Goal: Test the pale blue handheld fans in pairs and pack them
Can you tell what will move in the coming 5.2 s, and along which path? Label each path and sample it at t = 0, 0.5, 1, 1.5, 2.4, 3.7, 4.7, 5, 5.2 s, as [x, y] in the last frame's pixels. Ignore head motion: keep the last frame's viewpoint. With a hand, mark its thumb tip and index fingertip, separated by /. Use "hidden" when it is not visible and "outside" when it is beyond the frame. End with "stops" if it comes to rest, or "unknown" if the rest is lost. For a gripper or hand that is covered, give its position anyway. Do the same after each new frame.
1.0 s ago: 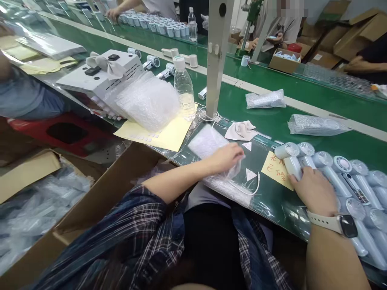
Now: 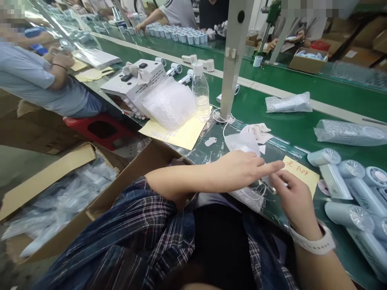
pale blue handheld fan: [261, 171] [309, 126] [299, 132] stops
bubble wrap bag: [242, 143] [305, 119] [298, 131] stops
pale blue handheld fan: [357, 230] [357, 230] [357, 230] [361, 233] [254, 168] hidden [237, 136] [239, 129] [253, 128]
bubble wrap bag: hidden hidden [166, 102] [186, 114] [226, 139] [241, 103] [243, 141] [257, 120] [259, 118]
left hand: [257, 171]/[282, 167] [256, 143]/[260, 136] [169, 109]/[164, 103] unknown
right hand: [264, 179]/[261, 178] [324, 114]/[316, 109] unknown

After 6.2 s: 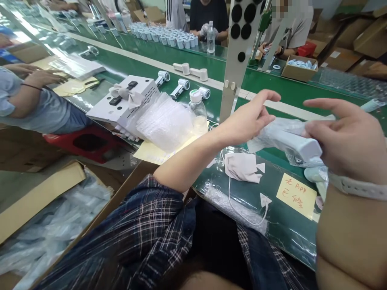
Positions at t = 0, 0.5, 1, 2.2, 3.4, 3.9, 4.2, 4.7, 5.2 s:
pale blue handheld fan: [290, 141] [303, 165] [329, 137] [318, 144] stops
bubble wrap bag: [279, 135] [309, 168] [332, 131] [318, 144] stops
pale blue handheld fan: [325, 185] [325, 185] [325, 185] [323, 185] [232, 189] [281, 123] stops
bubble wrap bag: hidden hidden [165, 118] [225, 153] [227, 188] [279, 122] stops
pale blue handheld fan: [382, 262] [382, 262] [382, 262] [382, 262] [382, 262] [382, 262] [382, 262] [369, 249] [260, 185]
bubble wrap bag: hidden hidden hidden hidden hidden [156, 119] [174, 128] [208, 146] [222, 153]
left hand: [273, 114]/[281, 101] [297, 137]/[308, 128] [167, 124]/[162, 123] [245, 171]/[242, 174] [241, 162]/[238, 147] [157, 131]/[149, 124] unknown
right hand: [307, 127]/[304, 105] [336, 158]/[346, 142] [341, 121]/[330, 108] [311, 197]/[319, 196] [241, 191]/[236, 200] [286, 128]/[278, 121] [374, 207]/[369, 199] [351, 257]/[363, 270] [255, 201]/[259, 190]

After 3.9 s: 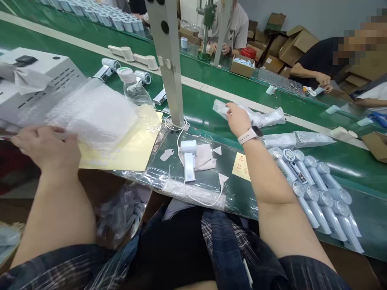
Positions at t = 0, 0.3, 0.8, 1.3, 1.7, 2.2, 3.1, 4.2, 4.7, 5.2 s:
pale blue handheld fan: [304, 201] [304, 201] [292, 197] [209, 168] [191, 166] [200, 154] [223, 122] stops
bubble wrap bag: [79, 113] [109, 123] [156, 140] [173, 145] [162, 146] [193, 149] [222, 122] stops
pale blue handheld fan: [279, 161] [279, 161] [279, 161] [279, 161] [279, 161] [279, 161] [277, 161] [199, 174] [198, 178] [211, 174]
bubble wrap bag: hidden hidden hidden hidden hidden [162, 189] [171, 155] [161, 149] [159, 152] [189, 139]
right hand: [230, 115]/[224, 109] [287, 164]/[286, 160] [284, 207]/[292, 213] [211, 184]/[215, 174] [200, 176]/[203, 167] [196, 178]/[199, 167] [283, 164]/[285, 169] [205, 185]/[212, 179] [205, 181]/[214, 178] [198, 197]/[203, 187]

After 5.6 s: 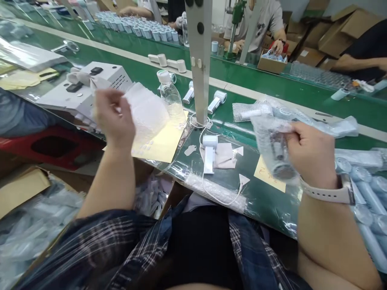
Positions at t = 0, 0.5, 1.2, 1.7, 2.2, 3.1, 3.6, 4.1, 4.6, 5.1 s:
pale blue handheld fan: [279, 157] [276, 126] stops
bubble wrap bag: [273, 145] [296, 135] stops
pale blue handheld fan: [329, 167] [330, 165] [236, 156] [220, 161] [239, 165] [258, 116] stops
bubble wrap bag: [140, 113] [136, 109] [200, 141] [194, 135] [226, 153] [258, 116] stops
pale blue handheld fan: [216, 101] [216, 101] [216, 101] [216, 101] [216, 101] [230, 105] [219, 160] stops
pale blue handheld fan: [347, 216] [347, 216] [347, 216] [347, 216] [347, 216] [347, 216] [347, 216] [319, 200] [232, 162] [242, 166]
bubble wrap bag: hidden hidden hidden hidden hidden [142, 116] [149, 109] [213, 136] [205, 130] [215, 140]
left hand: [132, 100]/[131, 93] [122, 111]/[112, 114] [220, 155]/[222, 149] [209, 152]/[219, 142] [219, 151]/[229, 129] [126, 130]/[124, 127] [171, 118]/[171, 113] [228, 160]/[228, 164] [216, 141]/[223, 132] [233, 158]/[248, 136]
right hand: [284, 130]/[275, 131] [331, 168]/[338, 170] [239, 172]/[243, 167] [222, 171]/[226, 165] [214, 187]/[215, 178] [218, 115]/[222, 110] [234, 179]/[234, 161] [309, 214]/[315, 215] [234, 175]/[238, 167] [221, 184]/[227, 176]

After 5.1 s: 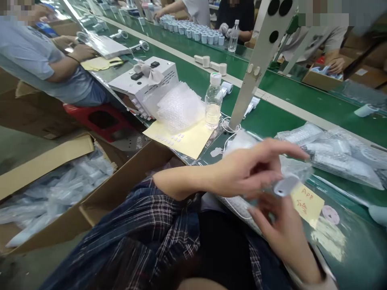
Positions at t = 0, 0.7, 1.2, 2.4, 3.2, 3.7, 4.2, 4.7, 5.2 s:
pale blue handheld fan: [283, 187] [291, 115] stops
bubble wrap bag: [248, 149] [291, 115] stops
pale blue handheld fan: outside outside outside [266, 177] [295, 184] [291, 130] [293, 136] stops
bubble wrap bag: hidden [183, 106] [216, 125] [225, 145] [293, 181] [291, 130] [293, 136] stops
pale blue handheld fan: outside outside outside outside outside outside outside [273, 176] [253, 185]
bubble wrap bag: hidden hidden hidden hidden hidden [182, 112] [196, 111] [225, 152] [227, 144]
left hand: [286, 178]/[310, 159] [175, 116]/[170, 127] [238, 134]/[228, 140] [247, 158]/[267, 153] [278, 158]/[301, 126] [175, 123]/[165, 123] [229, 128]/[220, 125] [254, 168]/[255, 169] [249, 165]/[271, 165]
right hand: [252, 198]/[257, 191] [268, 147]/[268, 136] outside [260, 186]/[269, 177] [252, 193]/[248, 183] [280, 145]/[274, 137] outside [272, 200]/[274, 193] [256, 196]/[263, 191]

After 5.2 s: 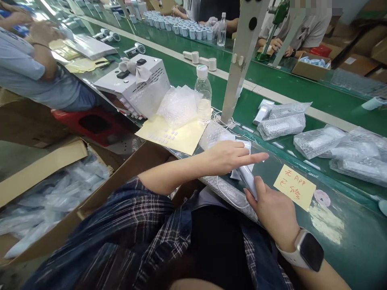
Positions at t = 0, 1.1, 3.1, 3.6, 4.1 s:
pale blue handheld fan: [247, 176] [263, 89] [258, 105] stops
bubble wrap bag: [218, 137] [261, 90] [258, 105] stops
pale blue handheld fan: hidden hidden [299, 184] [278, 182] [278, 182]
bubble wrap bag: hidden hidden hidden [181, 108] [239, 137]
left hand: [241, 156]/[261, 154] [162, 118]/[156, 117] [274, 196]/[275, 186] [179, 119]/[177, 119] [248, 158]/[252, 157]
right hand: [250, 186]/[256, 181] [261, 98]/[263, 97] unknown

